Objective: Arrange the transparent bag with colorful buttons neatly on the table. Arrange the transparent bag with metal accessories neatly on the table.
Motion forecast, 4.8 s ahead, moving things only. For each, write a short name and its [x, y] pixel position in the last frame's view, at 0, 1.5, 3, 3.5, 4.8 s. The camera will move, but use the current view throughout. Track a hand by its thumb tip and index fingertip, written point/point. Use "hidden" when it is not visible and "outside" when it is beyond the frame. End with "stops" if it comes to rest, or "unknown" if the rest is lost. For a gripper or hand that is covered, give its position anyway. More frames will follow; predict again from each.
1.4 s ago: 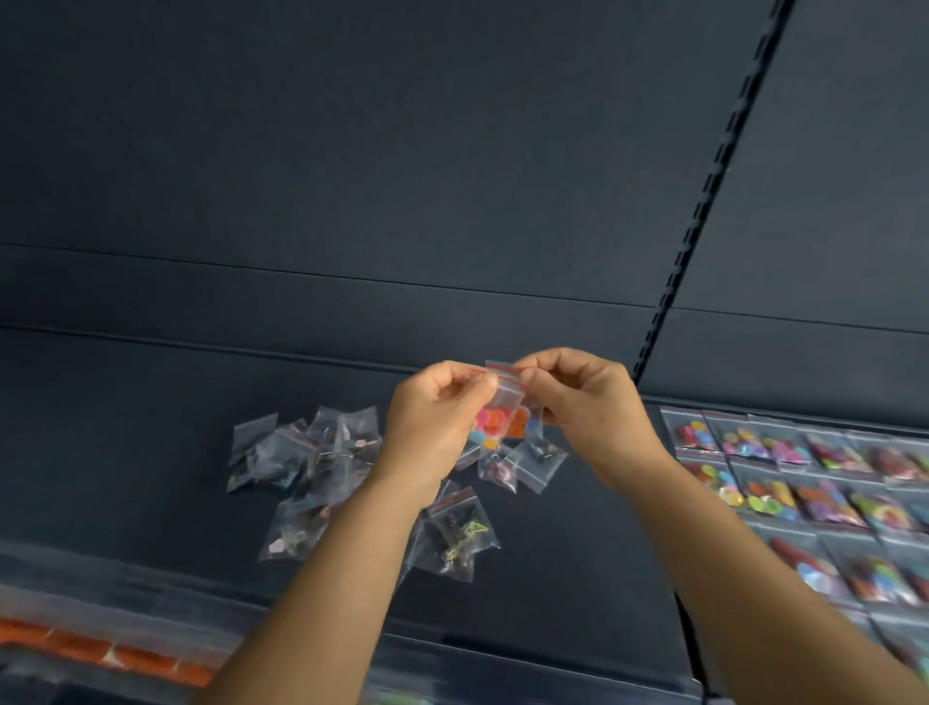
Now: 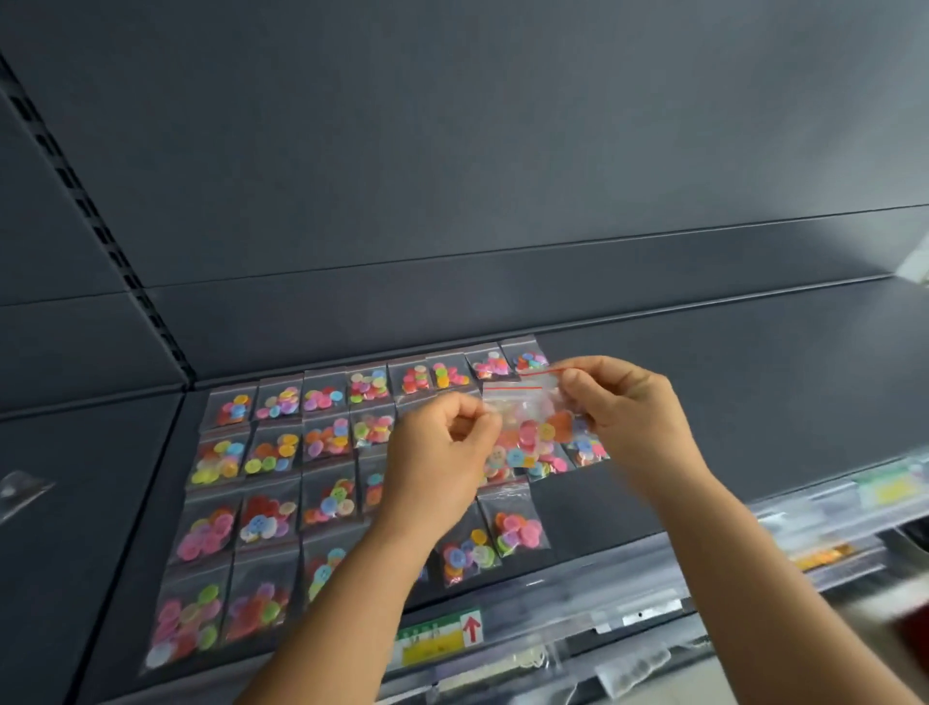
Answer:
clear bag of colorful buttons: [509, 427] [585, 517] hidden hidden [572, 522]
clear bag of colorful buttons: [559, 414] [617, 504] hidden hidden [620, 502]
clear bag of gold and dark metal pieces: outside outside outside outside [142, 451]
clear bag of dark metal pieces: outside outside outside outside [194, 428]
left hand: [493, 413]/[503, 422] [598, 508]/[580, 487] outside outside [202, 449]/[199, 435]
right hand: [563, 375]/[549, 376] [615, 505]/[596, 511] outside outside [208, 408]/[207, 428]

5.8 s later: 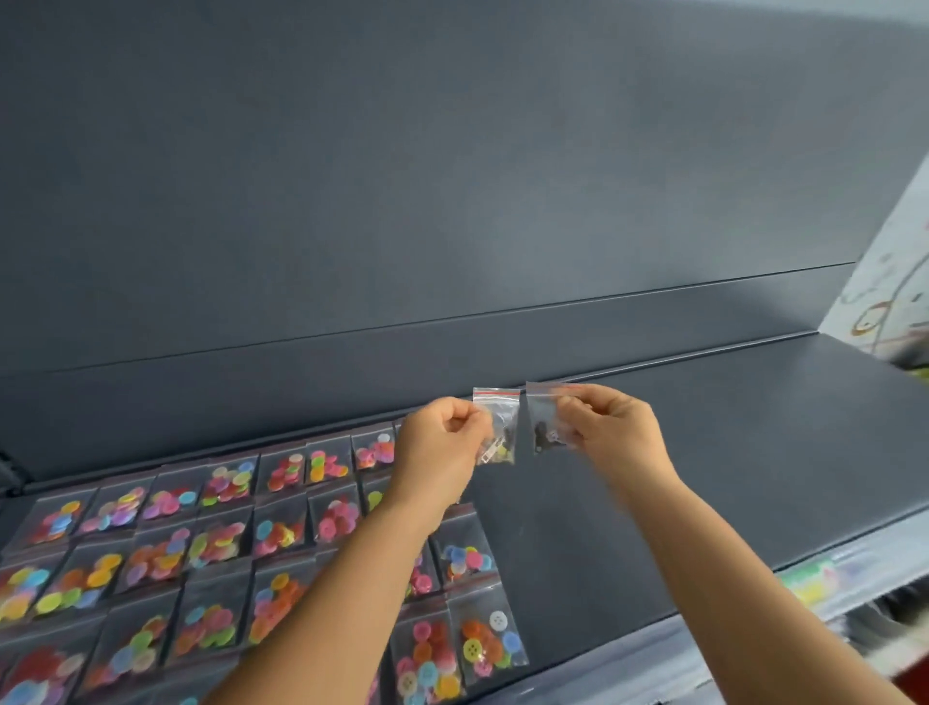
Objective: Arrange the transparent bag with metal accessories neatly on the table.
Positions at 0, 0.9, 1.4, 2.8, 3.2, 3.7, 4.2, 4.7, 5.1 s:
clear bag of gold and dark metal pieces: [495, 426] [542, 409] [544, 405] [535, 408] stops
clear bag of dark metal pieces: [549, 417] [576, 407] [565, 405] stops
left hand: [482, 417]/[491, 425] [527, 393]/[509, 376] [549, 406]/[537, 389] [192, 663]/[138, 576] outside outside outside outside outside
right hand: [564, 405]/[551, 414] [583, 388]/[579, 364] [578, 402]/[569, 407] [208, 655]/[197, 549] outside outside outside outside outside

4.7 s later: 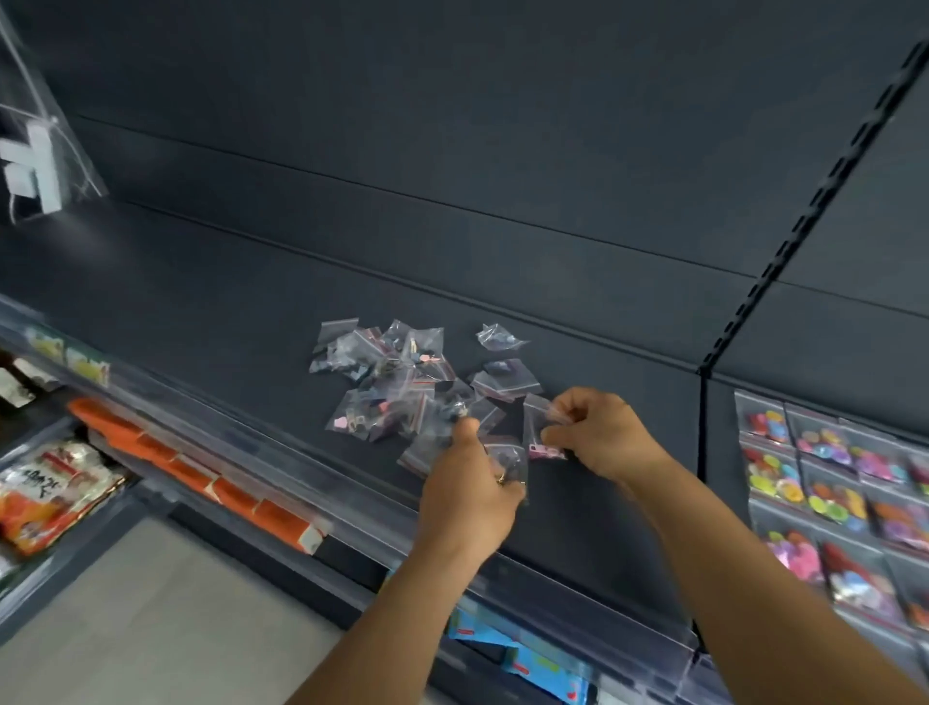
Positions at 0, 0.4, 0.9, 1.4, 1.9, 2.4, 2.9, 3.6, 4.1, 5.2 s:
clear bag of gold metal pieces: [505, 464] [580, 460] outside outside outside outside outside outside outside outside
clear bag of pink and black metal pieces: [544, 429] [636, 444] outside outside outside outside outside outside outside hidden
left hand: [520, 478]/[480, 412] [585, 450]/[591, 453] outside outside outside outside outside outside outside outside
right hand: [547, 437]/[551, 427] [632, 434]/[622, 437] outside outside outside outside outside outside outside outside

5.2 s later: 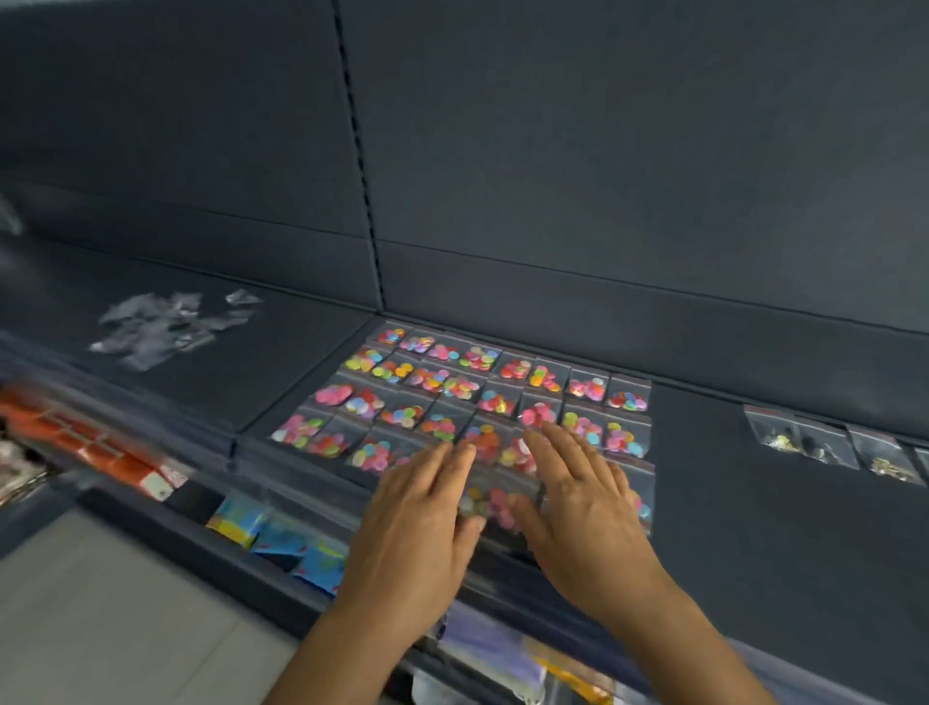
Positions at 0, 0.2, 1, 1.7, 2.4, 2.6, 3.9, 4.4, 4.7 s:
clear bag of silver metal pieces: hidden hidden [123, 324] [166, 333] [165, 317] [200, 319] [750, 521] [783, 466] [782, 469]
clear bag of dark metal pieces: [229, 320] [229, 320] [229, 320] [210, 343] [216, 334] [236, 312] [804, 544] [862, 516] [855, 507]
left hand: [488, 492]/[472, 411] [327, 505]/[311, 427] [121, 369]/[108, 327] [155, 334]/[155, 311] [157, 301]/[154, 304] [195, 297]/[191, 301] [715, 509]/[724, 528] [768, 451]/[772, 469] [766, 455]/[774, 472]
right hand: [507, 479]/[528, 409] [355, 493]/[381, 421] [143, 359]/[160, 321] [205, 339]/[209, 349] [217, 329]/[211, 328] [230, 313]/[228, 318] [800, 534]/[778, 553] [882, 503]/[848, 510] [886, 498]/[869, 519]

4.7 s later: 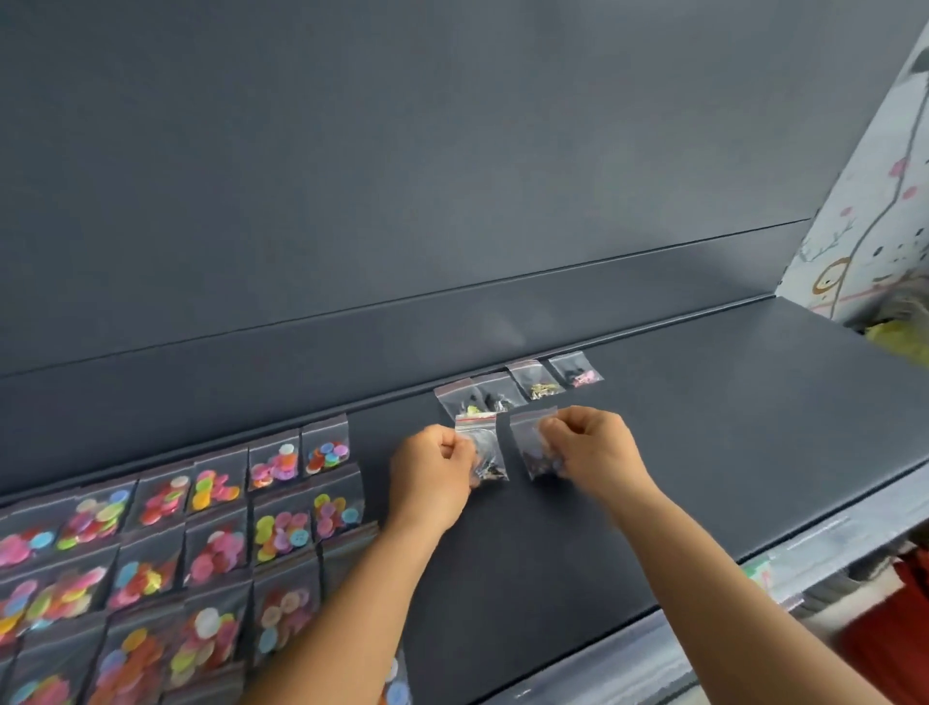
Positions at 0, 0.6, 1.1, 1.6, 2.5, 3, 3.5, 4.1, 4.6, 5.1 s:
clear bag of dark metal pieces: [537, 442] [525, 431] [521, 427] [526, 437] hidden hidden hidden hidden hidden hidden
left hand: [465, 441]/[476, 454] [497, 441]/[495, 420] [508, 441]/[495, 421] [497, 451]/[466, 401] outside unknown
right hand: [550, 424]/[548, 449] [528, 442]/[515, 441] [523, 440]/[512, 434] [516, 459]/[503, 408] outside unknown

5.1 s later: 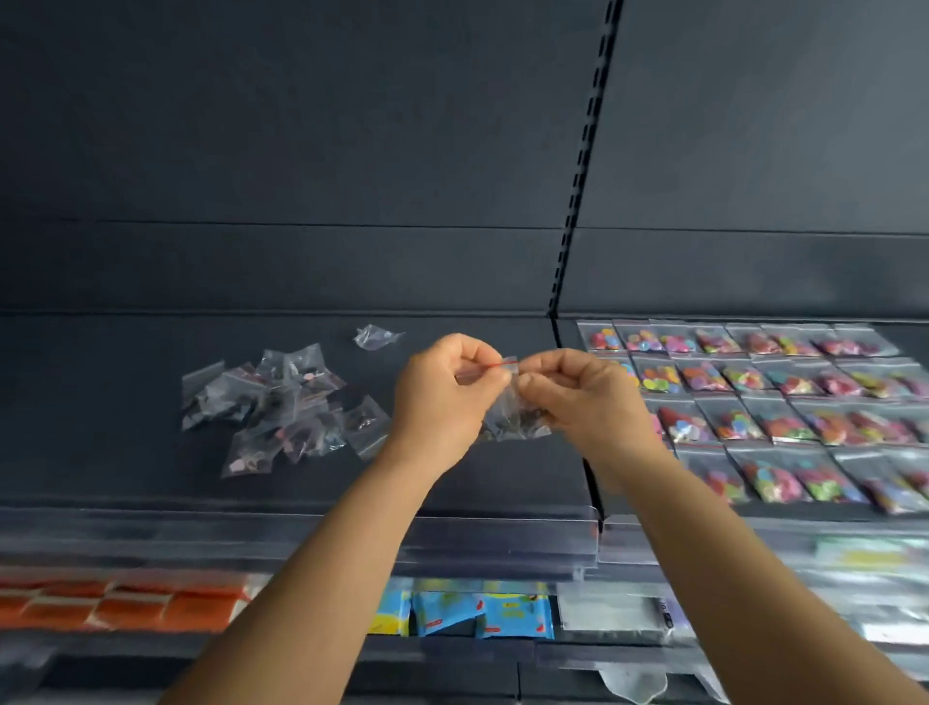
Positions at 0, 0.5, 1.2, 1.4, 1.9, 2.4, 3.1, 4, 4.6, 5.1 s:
clear bag of small metal pieces: [502, 403] [849, 408] outside outside outside outside outside outside outside hidden
clear bag of small metal pieces: [530, 406] [867, 407] outside outside outside outside outside outside outside hidden
left hand: [506, 369]/[502, 365] [815, 368]/[822, 355] outside outside outside outside outside outside outside outside/[906, 426]
right hand: [516, 378]/[513, 375] [831, 405]/[843, 416] outside outside outside outside outside outside outside outside/[918, 419]

